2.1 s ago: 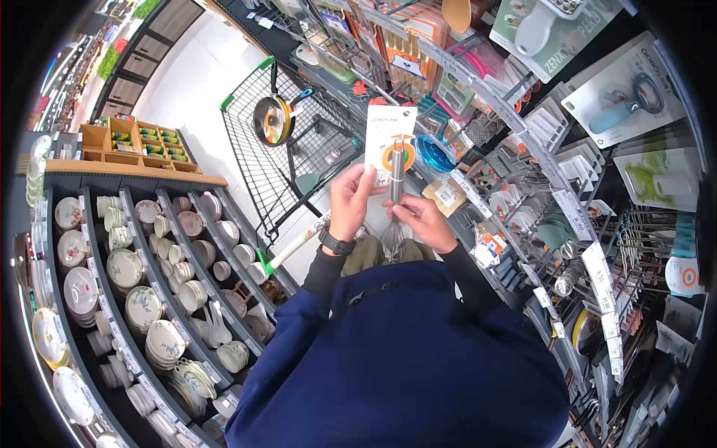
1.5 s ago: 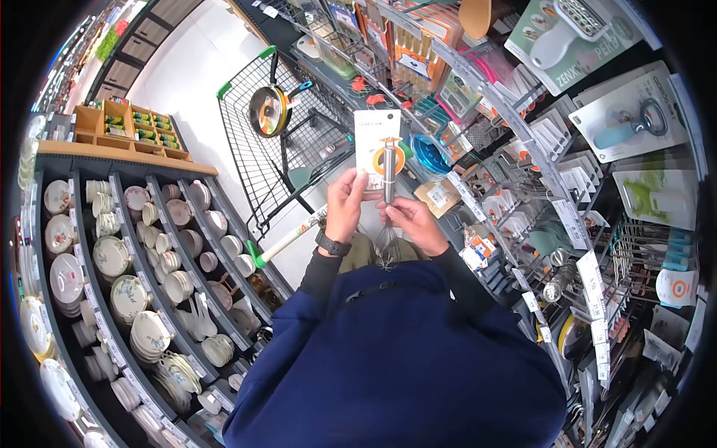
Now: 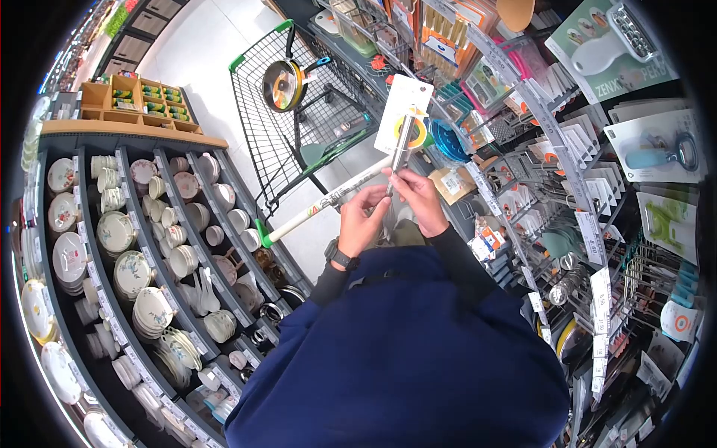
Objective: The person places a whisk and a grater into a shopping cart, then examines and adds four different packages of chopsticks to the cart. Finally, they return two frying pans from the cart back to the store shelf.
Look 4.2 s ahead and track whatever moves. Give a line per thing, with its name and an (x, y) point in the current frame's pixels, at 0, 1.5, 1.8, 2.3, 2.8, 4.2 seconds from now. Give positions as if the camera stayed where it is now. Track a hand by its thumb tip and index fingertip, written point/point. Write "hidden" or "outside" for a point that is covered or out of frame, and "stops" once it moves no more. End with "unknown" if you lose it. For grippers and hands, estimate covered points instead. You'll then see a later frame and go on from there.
steel whisk with white card: (397, 164) (218, 48) (292, 77) (323, 72) (297, 96) (297, 96)
left hand: (388, 201)/(385, 189) (287, 123)/(287, 123) (310, 139)/(310, 140) (329, 133)/(330, 128) (321, 130)/(320, 120) (314, 140)/(318, 134)
right hand: (394, 180)/(386, 175) (367, 125)/(367, 124) (376, 124)/(375, 123) (381, 120)/(379, 118) (374, 124)/(373, 119) (372, 118)/(372, 121)

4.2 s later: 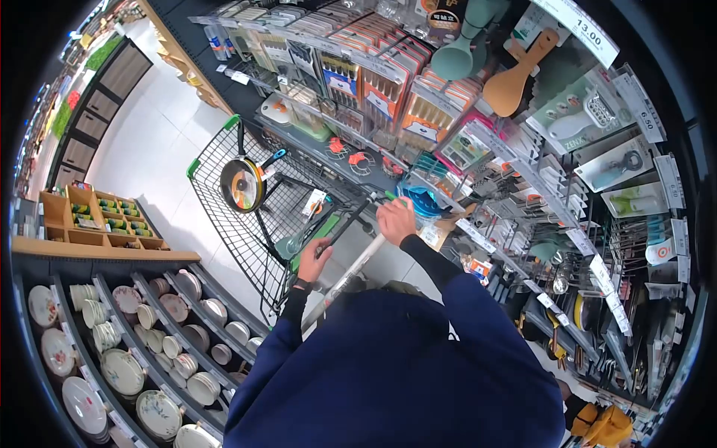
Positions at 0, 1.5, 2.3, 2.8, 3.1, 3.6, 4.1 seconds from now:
flat steel grater with white card: hidden hidden (444, 242) (428, 240) (430, 240) (433, 232) (422, 229)
left hand: (330, 248)/(330, 241) (342, 233)/(330, 217) (412, 269)/(411, 256) (408, 276)/(410, 271) (410, 276)/(413, 272) (416, 269)/(419, 265) (405, 247)/(411, 257)
right hand: (382, 215)/(382, 218) (540, 208)/(546, 212) (475, 219)/(481, 221) (452, 217)/(444, 205) (453, 217)/(445, 211) (454, 211)/(446, 204) (434, 220)/(436, 203)

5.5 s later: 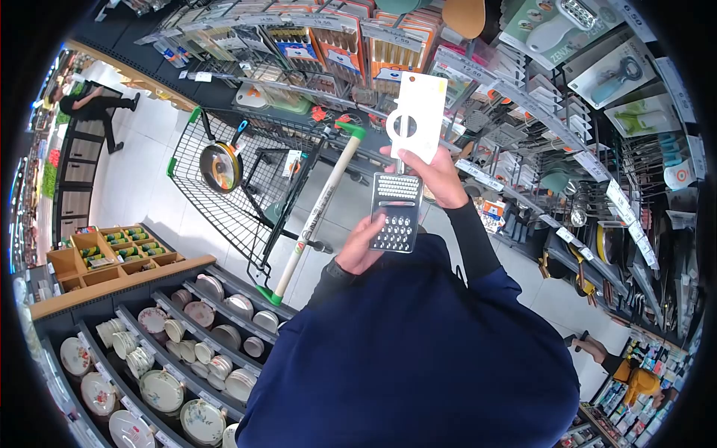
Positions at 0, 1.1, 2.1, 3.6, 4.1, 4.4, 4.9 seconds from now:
flat steel grater with white card: (400, 171) (391, 158) (383, 176) (376, 170) (367, 150) (364, 142) (363, 153)
left hand: (375, 209)/(401, 204) (358, 192)/(409, 195) (378, 220)/(376, 204) (381, 212)/(376, 200) (378, 190)/(370, 180) (379, 179)/(370, 170) (363, 187)/(366, 186)
right hand: (403, 152)/(396, 135) (395, 134)/(388, 122) (396, 142)/(379, 139) (373, 152)/(368, 150) (363, 131)/(359, 128) (361, 125)/(352, 122) (360, 141)/(355, 142)

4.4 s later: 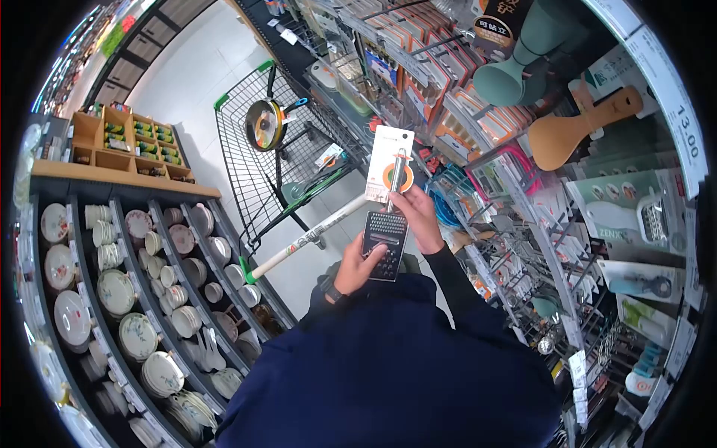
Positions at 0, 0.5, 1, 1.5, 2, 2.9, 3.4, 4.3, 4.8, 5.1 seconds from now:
flat steel grater with white card: (389, 208) (384, 212) (264, 184) (292, 155) (308, 156) (302, 156) (277, 135) stops
left hand: (384, 246)/(381, 233) (368, 241)/(372, 241) (256, 205)/(260, 206) (282, 170)/(284, 166) (297, 171)/(298, 166) (288, 174)/(290, 171) (261, 220)/(266, 217) (247, 194)/(248, 191) (278, 200)/(255, 166) (264, 189)/(248, 161)
right hand: (393, 195)/(388, 184) (388, 200)/(384, 196) (351, 186)/(353, 185) (354, 169)/(357, 177) (352, 167)/(356, 175) (345, 169)/(348, 175) (334, 187)/(338, 192) (320, 162)/(326, 168) (286, 172)/(292, 167) (292, 176)/(293, 159)

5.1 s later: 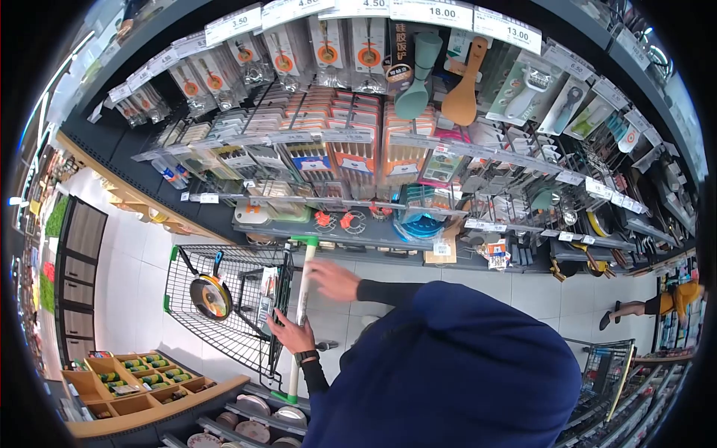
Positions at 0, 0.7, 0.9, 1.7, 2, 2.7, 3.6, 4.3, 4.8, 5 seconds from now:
orange pack of bamboo chopsticks: (403, 161) (403, 161) (405, 161) (407, 191) (397, 198) (360, 242) (389, 234) stops
left hand: (305, 321)/(275, 309) (296, 314)/(276, 303) (313, 301)/(291, 292) (385, 227)/(374, 216) (371, 235)/(380, 234) (334, 252)/(347, 240) (381, 235)/(380, 231) (387, 231)/(387, 227) (382, 232)/(382, 228) (381, 234)/(380, 229)
right hand: (321, 289)/(311, 276) (426, 153)/(436, 137) (426, 153)/(434, 140) (428, 182)/(422, 174) (417, 185)/(415, 182) (373, 218)/(371, 218) (393, 183)/(381, 180) (402, 186)/(390, 178) (398, 187)/(387, 181) (396, 191)/(385, 183)

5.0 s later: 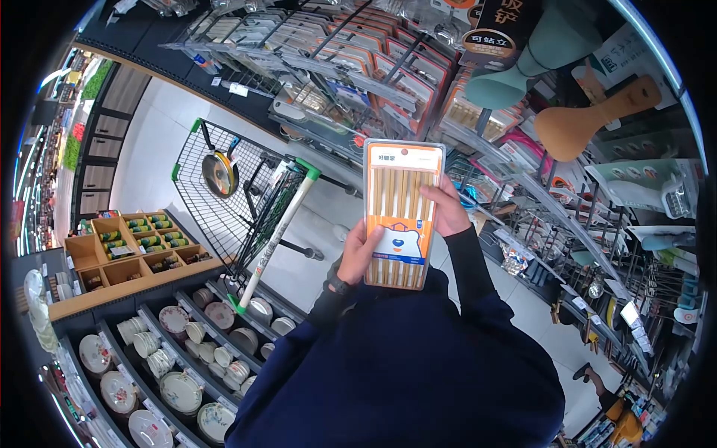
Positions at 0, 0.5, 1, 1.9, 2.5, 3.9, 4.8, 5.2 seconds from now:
orange pack of bamboo chopsticks: (401, 215) (400, 214) (397, 215) (403, 222) (397, 228) (386, 233) (363, 256) (303, 288)
left hand: (380, 227)/(386, 216) (378, 227)/(384, 216) (376, 232)/(381, 220) (377, 245)/(380, 232) (369, 256)/(371, 241) (361, 260)/(363, 244) (340, 265)/(349, 253) (262, 263)/(248, 215)
right hand: (422, 188)/(415, 168) (425, 191)/(414, 164) (422, 192)/(410, 166) (425, 209)/(419, 173) (422, 214)/(413, 173) (409, 216)/(398, 178) (385, 238)/(389, 201) (310, 276)/(323, 232)

